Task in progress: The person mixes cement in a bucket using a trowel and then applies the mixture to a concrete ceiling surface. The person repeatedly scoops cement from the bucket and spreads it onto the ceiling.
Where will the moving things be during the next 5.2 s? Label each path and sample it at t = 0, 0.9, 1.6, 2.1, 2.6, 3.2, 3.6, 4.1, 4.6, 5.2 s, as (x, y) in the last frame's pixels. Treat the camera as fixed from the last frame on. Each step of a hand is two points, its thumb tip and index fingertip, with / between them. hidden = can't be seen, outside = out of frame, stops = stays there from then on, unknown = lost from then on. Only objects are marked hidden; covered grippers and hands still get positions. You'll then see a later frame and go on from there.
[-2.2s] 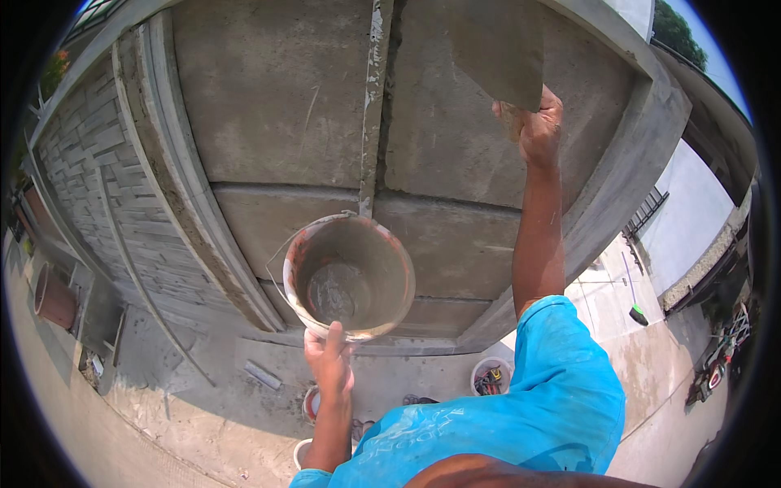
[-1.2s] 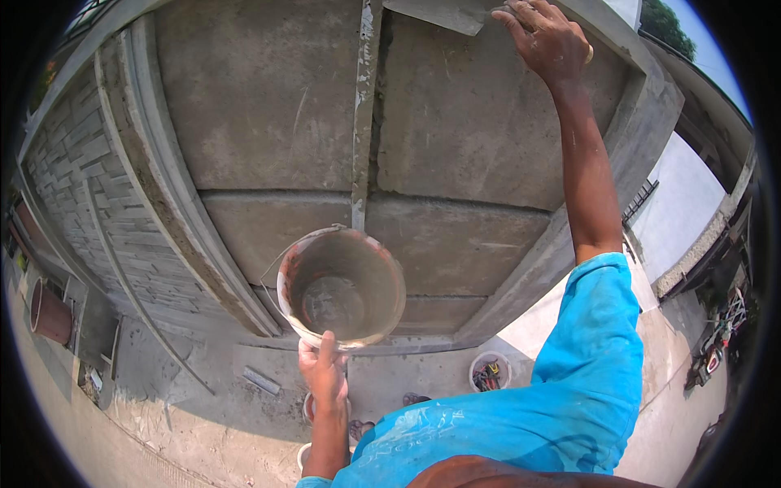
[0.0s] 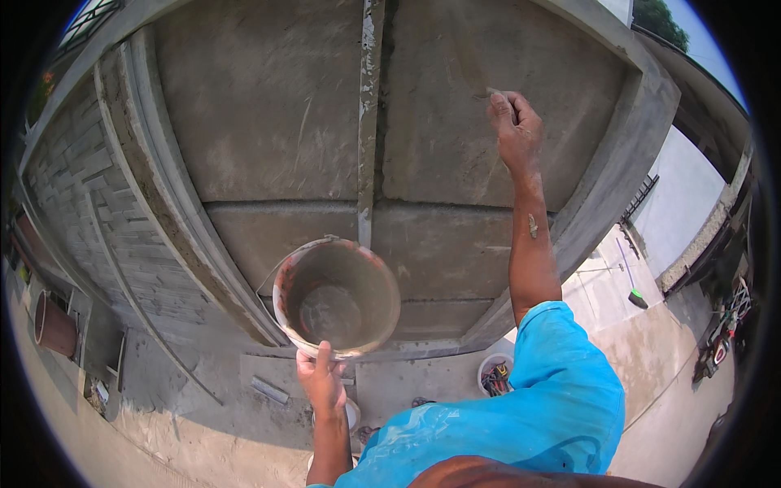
cement-stained orange bucket: (336, 298) (330, 297) (313, 320) (301, 372) (307, 408) (314, 403) (341, 397) (336, 401) (306, 400) (314, 385)
steel trowel with wooden handle: (473, 73) (440, 236) (363, 320) (368, 303) (357, 320) (348, 319) (347, 313) (360, 318) (385, 334) (384, 368)
left hand: (324, 343)/(316, 342) (323, 342)/(317, 338) (315, 352)/(306, 353) (302, 417)/(291, 417) (309, 439)/(302, 441) (316, 440)/(307, 440) (349, 432)/(339, 433) (359, 438)/(349, 438) (318, 440)/(307, 438) (316, 413)/(304, 408)
right hand: (493, 95)/(490, 98) (460, 256)/(449, 272) (408, 334)/(410, 317) (387, 327)/(390, 312) (386, 337)/(382, 323) (364, 336)/(367, 325) (345, 332)/(346, 330) (347, 334)/(348, 332) (404, 344)/(406, 329) (412, 368)/(411, 356)

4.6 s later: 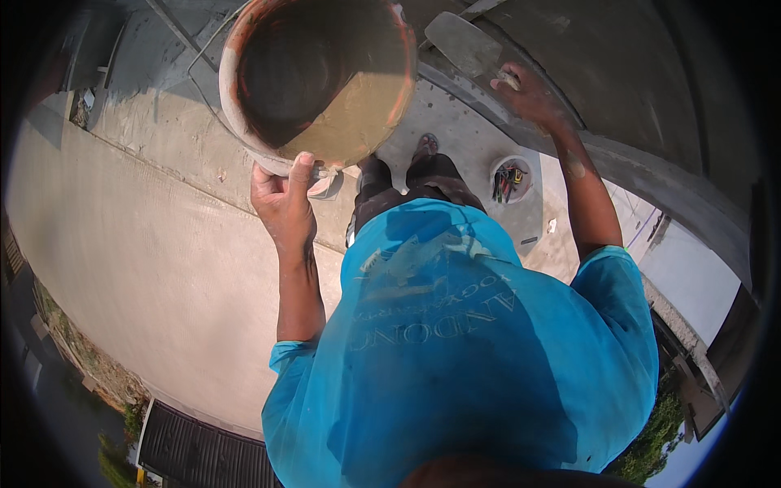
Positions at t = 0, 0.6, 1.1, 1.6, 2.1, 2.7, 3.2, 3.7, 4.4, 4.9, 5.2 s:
cement-stained orange bucket: (318, 79) (347, 60) (367, 48) (378, 19) (396, 24) (396, 28) (401, 30) (394, 11) outside outside outside
steel trowel with wooden handle: (476, 54) (459, 93) (407, 46) (423, 0) (401, 55) (459, 12) (444, 24) (465, 17) outside hidden hidden
left hand: (304, 155)/(288, 144) (324, 107)/(308, 92) (351, 107)/(333, 88) (383, 90)/(340, 57) (364, 76)/(349, 59) (391, 83)/(337, 31) (387, 89)/(374, 65) (399, 91)/(384, 73) (446, 49)/(421, 37) (433, 16)/(413, 6) (426, 18)/(406, 7)
right hand: (492, 82)/(502, 68) (497, 122)/(502, 105) (439, 81)/(432, 53) (454, 41)/(450, 18) (423, 96)/(420, 72) (471, 39)/(473, 14) (464, 77)/(461, 47) (497, 55)/(499, 42) (557, 40)/(576, 30) unknown

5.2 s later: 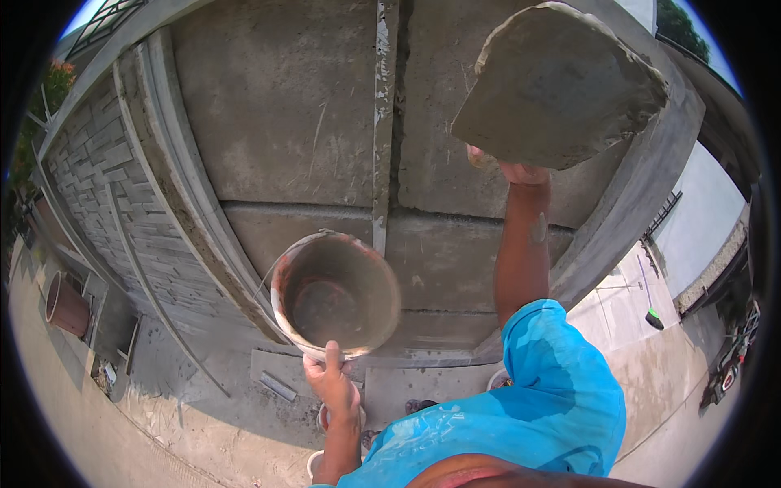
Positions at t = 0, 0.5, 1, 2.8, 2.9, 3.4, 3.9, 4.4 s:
cement-stained orange bucket: (336, 295) (335, 297) (340, 299) (329, 304) (330, 302) (314, 299) (333, 304) (350, 367)
steel trowel with wooden handle: (549, 98) (476, 74) (432, 5) (429, 216) (426, 235) (349, 303) (375, 300) (403, 328)
left hand: (331, 345)/(322, 342) (328, 342)/(320, 343) (331, 342)/(324, 342) (326, 355)/(317, 353) (327, 353)/(318, 351) (341, 352)/(328, 346) (339, 359)/(329, 358) (359, 399)/(352, 401)
right hand: (518, 131)/(487, 119) (494, 92)/(490, 97) (478, 7)/outside (465, 221)/(465, 213) (464, 238)/(463, 227) (379, 309)/(384, 300) (414, 303)/(414, 290) (439, 327)/(435, 313)

